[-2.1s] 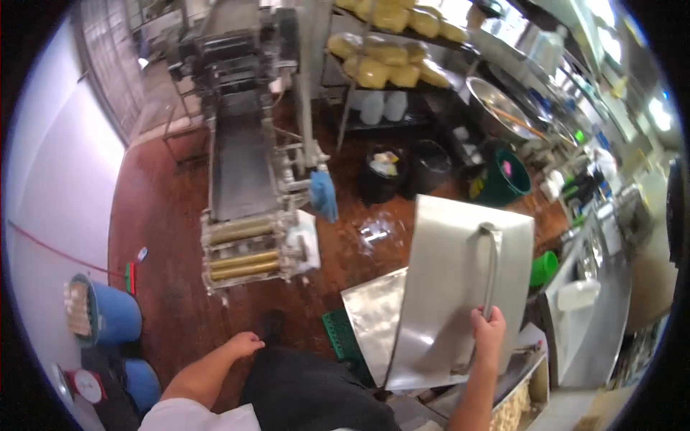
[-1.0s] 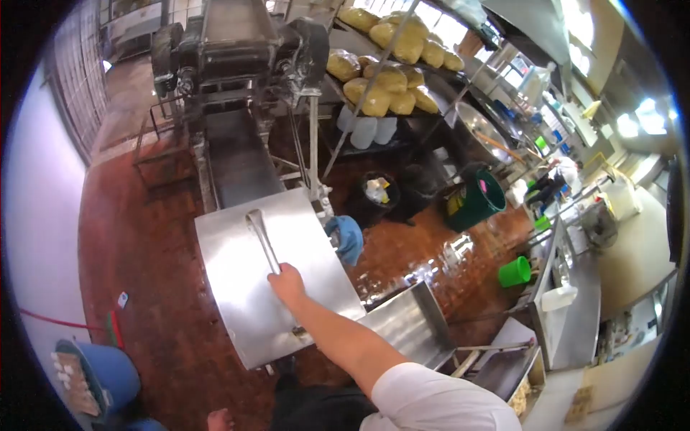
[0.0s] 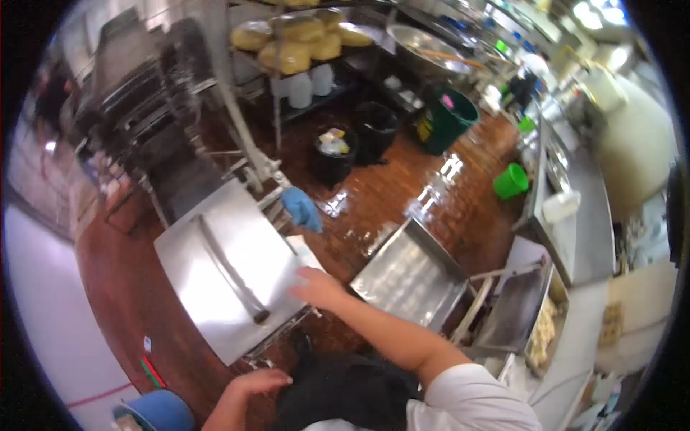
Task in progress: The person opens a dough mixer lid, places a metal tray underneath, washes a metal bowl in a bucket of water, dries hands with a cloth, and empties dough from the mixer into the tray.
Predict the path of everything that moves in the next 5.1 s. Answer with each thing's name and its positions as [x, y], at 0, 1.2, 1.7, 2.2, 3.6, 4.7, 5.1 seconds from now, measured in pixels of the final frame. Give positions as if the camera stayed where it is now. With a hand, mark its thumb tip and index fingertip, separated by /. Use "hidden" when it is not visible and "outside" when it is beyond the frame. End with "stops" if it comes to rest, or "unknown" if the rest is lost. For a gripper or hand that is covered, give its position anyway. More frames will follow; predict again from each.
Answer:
left hand: [290, 380]/[289, 385] [529, 115]/[517, 99] [452, 166]/[448, 168] [482, 218]/[477, 220] [550, 264]/[550, 264] [543, 263]/[543, 262] [543, 263]/[546, 265]
right hand: [294, 290]/[299, 272] [480, 314]/[476, 315] [475, 312]/[473, 317] [546, 316]/[538, 323] [545, 310]/[538, 313] [535, 314]/[530, 318] [543, 311]/[535, 317]

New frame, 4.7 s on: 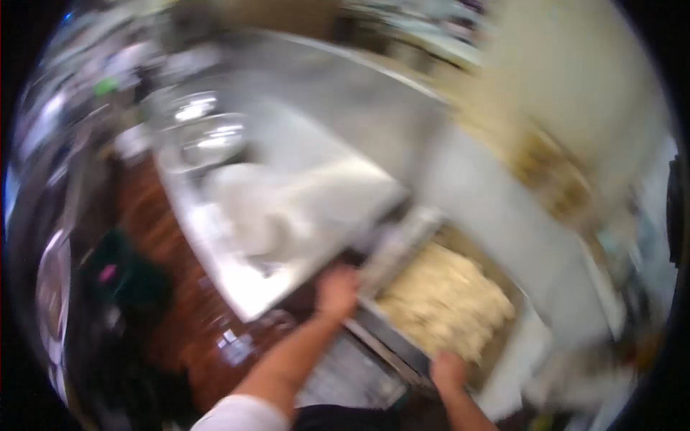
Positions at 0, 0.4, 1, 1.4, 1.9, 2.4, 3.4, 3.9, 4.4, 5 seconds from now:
locking lever with red knob: [341, 282] [341, 282] [341, 282] [341, 282] [339, 281] [341, 276] [339, 275] [337, 275] [342, 267] hidden
left hand: [354, 285]/[352, 277] [355, 302]/[361, 292] [355, 281]/[353, 277] [342, 302]/[341, 300] [364, 300]/[365, 304] [343, 277]/[346, 282] [351, 295]/[351, 291] [334, 298]/[329, 296] [344, 279]/[339, 275] [351, 307]/[331, 281]

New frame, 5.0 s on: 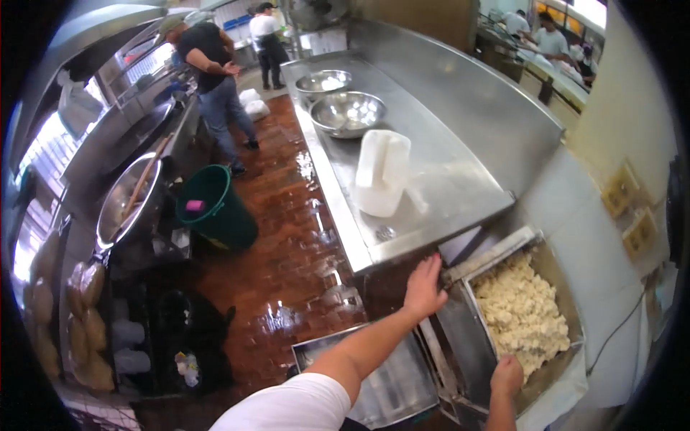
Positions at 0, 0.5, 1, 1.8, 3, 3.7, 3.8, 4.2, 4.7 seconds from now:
steel dough mixer tub: [512, 321] [512, 321] [512, 321] [509, 333] [517, 327] [519, 324] [535, 325] [535, 325] [545, 315]
left hand: [445, 289]/[437, 258] [446, 288]/[447, 271] [481, 327]/[491, 294] [498, 372]/[495, 349] [478, 374]/[481, 351] [482, 356]/[476, 345] [505, 335]/[498, 329] [548, 321]/[550, 306] [561, 265]/[559, 255]
right hand: [509, 355]/[506, 363] [509, 355]/[507, 364] [508, 357]/[504, 365] [487, 402]/[495, 407] [470, 401]/[478, 389] [476, 387]/[486, 378] [515, 372]/[522, 366] [549, 333]/[555, 328] [559, 321]/[566, 303]

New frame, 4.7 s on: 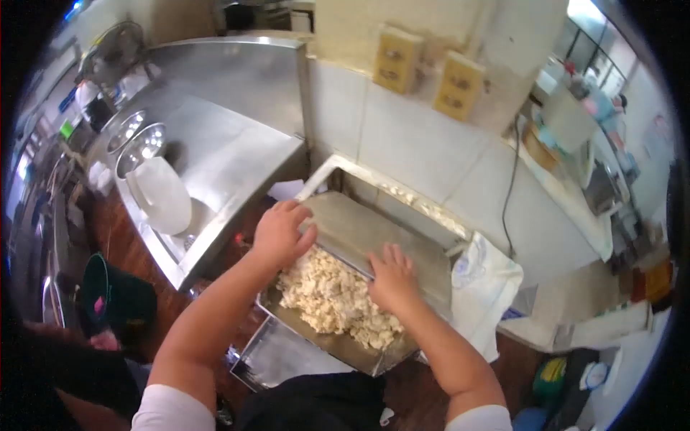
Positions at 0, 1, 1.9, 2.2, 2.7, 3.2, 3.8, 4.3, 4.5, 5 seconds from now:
steel dough mixer tub: [354, 278] [346, 266] [354, 269] [353, 271] [355, 276] [359, 279] [355, 278] stops
left hand: [312, 235]/[308, 222] [331, 228]/[323, 195] [331, 229]/[323, 200] [331, 229]/[322, 203] [331, 224]/[321, 199] [330, 234]/[312, 198] [321, 245]/[304, 207] [325, 290]/[316, 268] [341, 269]/[337, 254] [339, 276]/[331, 265]
right hand: [373, 281]/[375, 254] [371, 280]/[368, 252] [371, 284]/[368, 253] [370, 283]/[369, 253] [372, 279]/[371, 258] [375, 284]/[379, 277] [362, 299]/[369, 294] [346, 327]/[356, 315] [352, 303]/[363, 290] [343, 289]/[356, 279]

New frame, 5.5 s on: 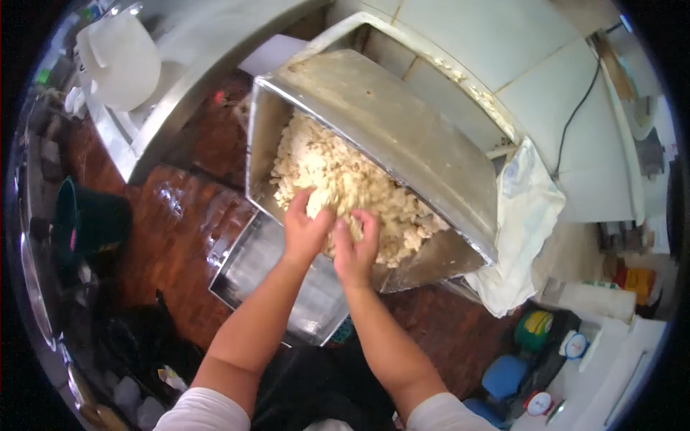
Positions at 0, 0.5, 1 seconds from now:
handful of crumbly dough: [334, 209] [279, 270] [283, 263]
left hand: [327, 210]/[321, 195] [279, 270]/[273, 264] [340, 127]/[327, 109]
right hand: [339, 224]/[353, 214] [286, 275]/[292, 270] [360, 145]/[377, 128]

